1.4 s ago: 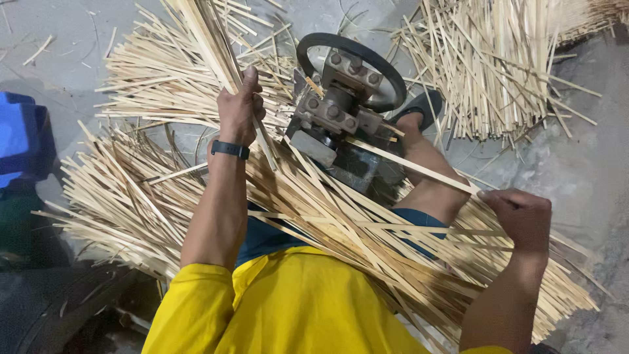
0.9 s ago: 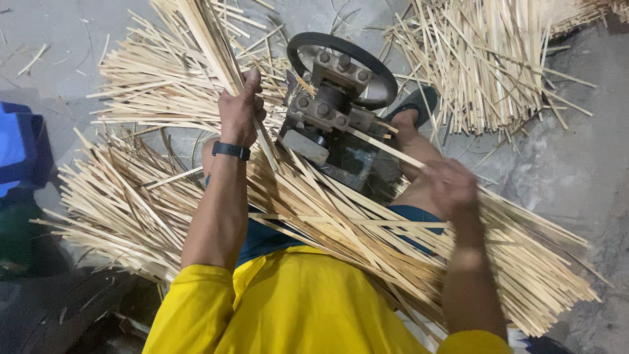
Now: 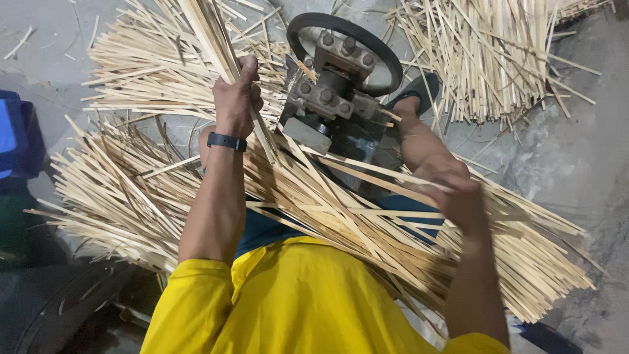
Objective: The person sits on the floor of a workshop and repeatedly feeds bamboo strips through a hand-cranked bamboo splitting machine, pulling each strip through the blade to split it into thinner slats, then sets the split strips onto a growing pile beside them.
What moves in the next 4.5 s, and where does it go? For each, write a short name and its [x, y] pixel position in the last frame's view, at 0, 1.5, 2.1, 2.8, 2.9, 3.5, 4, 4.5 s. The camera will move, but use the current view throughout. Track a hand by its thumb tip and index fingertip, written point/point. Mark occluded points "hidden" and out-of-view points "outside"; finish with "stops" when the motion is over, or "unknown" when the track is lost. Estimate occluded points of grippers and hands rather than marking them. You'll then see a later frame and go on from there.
bundle of bamboo strips: [220, 54] [224, 51] [220, 49] [222, 48] [223, 48] [212, 40] [205, 46] [217, 46]
long pale bamboo strip: [413, 180] [486, 178] [378, 122] hidden hidden hidden hidden hidden
tan bamboo strip: hidden [391, 187] [378, 180] [411, 148] [384, 133] [207, 40] hidden hidden
tan bamboo strip: hidden hidden hidden [378, 183] [378, 183] [425, 180] [434, 158] [367, 126]
left hand: [253, 59]/[251, 64] [260, 62]/[256, 62] [258, 60]/[253, 61] [261, 61]/[255, 61] [261, 62]/[256, 60] [236, 39]/[245, 48] [228, 43]/[237, 62] [263, 58]/[246, 55]
right hand: [429, 182]/[433, 183] [479, 166]/[482, 171] [380, 180]/[382, 176] [421, 155]/[421, 154] [407, 159]/[405, 150] [429, 181]/[433, 179] [437, 160]/[440, 159] [379, 209]/[383, 205]

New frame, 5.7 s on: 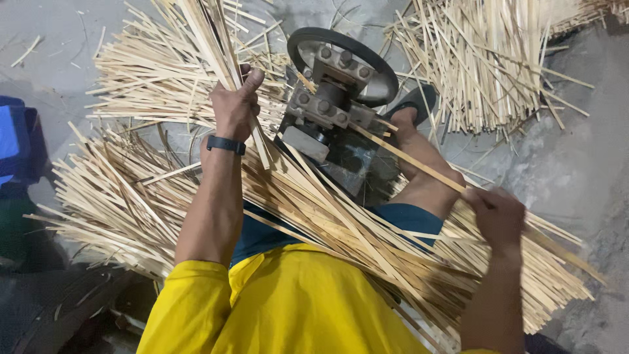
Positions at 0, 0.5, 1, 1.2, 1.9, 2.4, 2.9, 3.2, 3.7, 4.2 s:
bundle of bamboo strips: [222, 59] [234, 54] [209, 56] [198, 57] [211, 60] [223, 67] [226, 64] [229, 64] stops
wide tan bamboo strip: [472, 195] [285, 91] [216, 54] hidden hidden hidden hidden hidden hidden hidden
long pale bamboo strip: hidden hidden [390, 199] [408, 195] [470, 184] [417, 150] [431, 167] [391, 148] [367, 125] hidden
left hand: [259, 72]/[249, 70] [264, 62]/[268, 73] [228, 46]/[234, 61] [211, 38]/[218, 54] [237, 60]/[237, 74] [250, 69]/[248, 73] [253, 69]/[250, 71] [258, 69]/[255, 70] stops
right hand: [465, 193]/[472, 189] [412, 166]/[422, 157] [386, 199]/[386, 193] [392, 192]/[395, 186] [477, 184]/[484, 190] [363, 184]/[365, 178] [459, 174]/[460, 174] [389, 155]/[393, 151] [390, 188]/[391, 187] [409, 158]/[415, 155]

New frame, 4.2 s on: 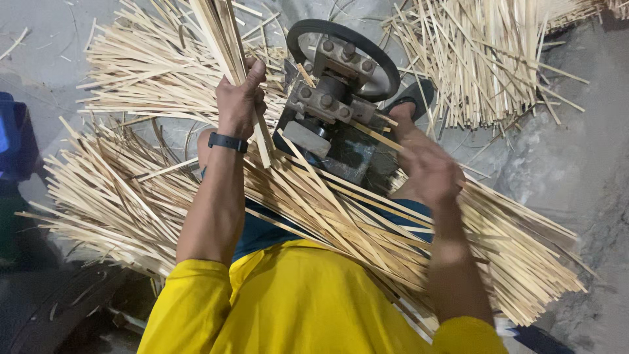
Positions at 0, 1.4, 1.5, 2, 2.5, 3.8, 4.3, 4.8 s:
bundle of bamboo strips: [230, 57] [254, 73] [264, 79] [73, 197] [126, 221] hidden hidden hidden
yellowish bamboo strip: hidden hidden hidden hidden hidden [304, 91] [248, 62] [212, 63]
thin pale bamboo strip: hidden hidden hidden hidden hidden hidden [382, 199] [459, 187]
left hand: [260, 65]/[253, 63] [277, 83]/[289, 92] [276, 118]/[292, 113] [109, 195]/[93, 206] [198, 209]/[151, 218] [271, 63]/[266, 60] [246, 52]/[260, 47] [212, 56]/[230, 52]
right hand: [408, 153]/[414, 150] [382, 101]/[397, 101] [344, 73]/[367, 58] [370, 131]/[375, 127] [403, 200]/[403, 194] [424, 156]/[423, 152] [380, 197]/[377, 194] [472, 193]/[477, 188]

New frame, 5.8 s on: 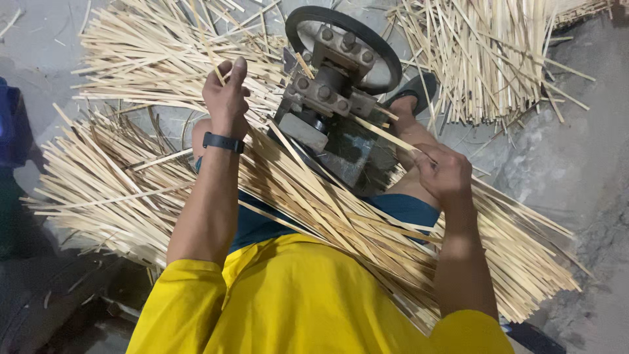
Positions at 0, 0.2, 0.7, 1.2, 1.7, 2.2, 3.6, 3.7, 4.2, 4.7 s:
thin pale bamboo strip: [393, 139] [376, 130] [225, 55] [225, 53] [230, 55] [270, 54] [65, 191] hidden hidden hidden
dark-backed bamboo strip: hidden hidden hidden [394, 191] [401, 189] [396, 186] [409, 194] [454, 204] [449, 178] [279, 81]
left hand: [240, 58]/[235, 61] [251, 57]/[254, 63] [239, 42]/[238, 39] [212, 35]/[227, 32] [220, 63]/[238, 68] [255, 91]/[266, 82] [117, 212]/[118, 212] [154, 228]/[145, 239] [166, 137]/[118, 130] [255, 47]/[270, 48]
right hand: [417, 153]/[418, 146] [408, 148]/[411, 140] [366, 198]/[367, 194] [390, 189]/[391, 185] [398, 188]/[400, 186] [379, 167]/[381, 154] [376, 183]/[379, 184] [398, 185]/[400, 180] [398, 157]/[405, 147] [392, 161]/[417, 137]

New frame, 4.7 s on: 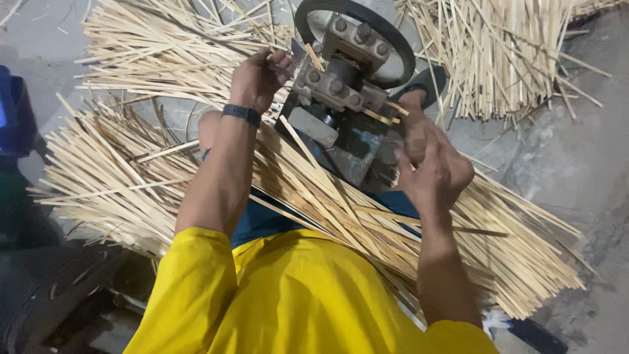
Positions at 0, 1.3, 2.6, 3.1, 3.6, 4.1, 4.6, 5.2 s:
dark-backed bamboo strip: [285, 73] [174, 55] [208, 61] [223, 63] [218, 61] [230, 62] [221, 34] hidden
pale bamboo strip: hidden [407, 180] [423, 124] hidden hidden hidden hidden hidden
tan bamboo strip: hidden hidden hidden [414, 189] [467, 173] [376, 120] [226, 30] [230, 50]
tan bamboo strip: hidden hidden hidden hidden hidden hidden [432, 179] [402, 132]
left hand: [261, 37]/[277, 39] [164, 36]/[175, 25] [219, 55]/[228, 52] [234, 58]/[240, 54] [229, 56]/[236, 53] [247, 54]/[252, 56] [225, 25]/[232, 14] [240, 47]/[240, 60]
right hand: [400, 157]/[426, 133] [383, 181]/[391, 169] [367, 171]/[367, 164] [386, 178]/[388, 174] [470, 177]/[478, 176] [374, 160]/[378, 155] [426, 175]/[428, 172] [370, 155]/[373, 145]

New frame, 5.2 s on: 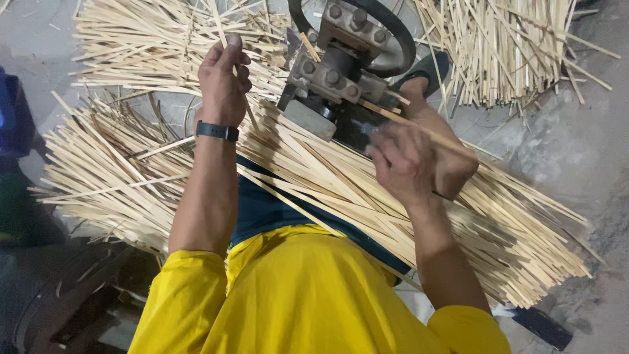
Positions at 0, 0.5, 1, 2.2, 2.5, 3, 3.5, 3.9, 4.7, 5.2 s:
tan bamboo strip: [224, 41] [228, 44] [234, 50] [232, 51] [226, 32] hidden hidden hidden hidden hidden
tan bamboo strip: hidden [433, 169] [400, 120] [374, 103] [264, 26] hidden hidden hidden hidden hidden
orange-tan bamboo strip: hidden hidden hidden hidden hidden hidden hidden hidden [417, 170] [476, 154]
left hand: [234, 37]/[235, 51] [237, 42]/[240, 51] [245, 48]/[247, 53] [257, 33]/[258, 28] [244, 14]/[251, 14] [323, 79]/[318, 80] outside/[207, 19] [233, 11]/[241, 27] [251, 19]/[257, 25] [250, 20]/[257, 25]
right hand: [371, 147]/[374, 136] [420, 164]/[424, 166] [370, 142]/[372, 136] [409, 122]/[419, 99] [428, 125]/[440, 109] [404, 143]/[425, 117] [480, 145]/[480, 148] [452, 135]/[456, 136] [394, 160]/[395, 160] [461, 148]/[462, 143]

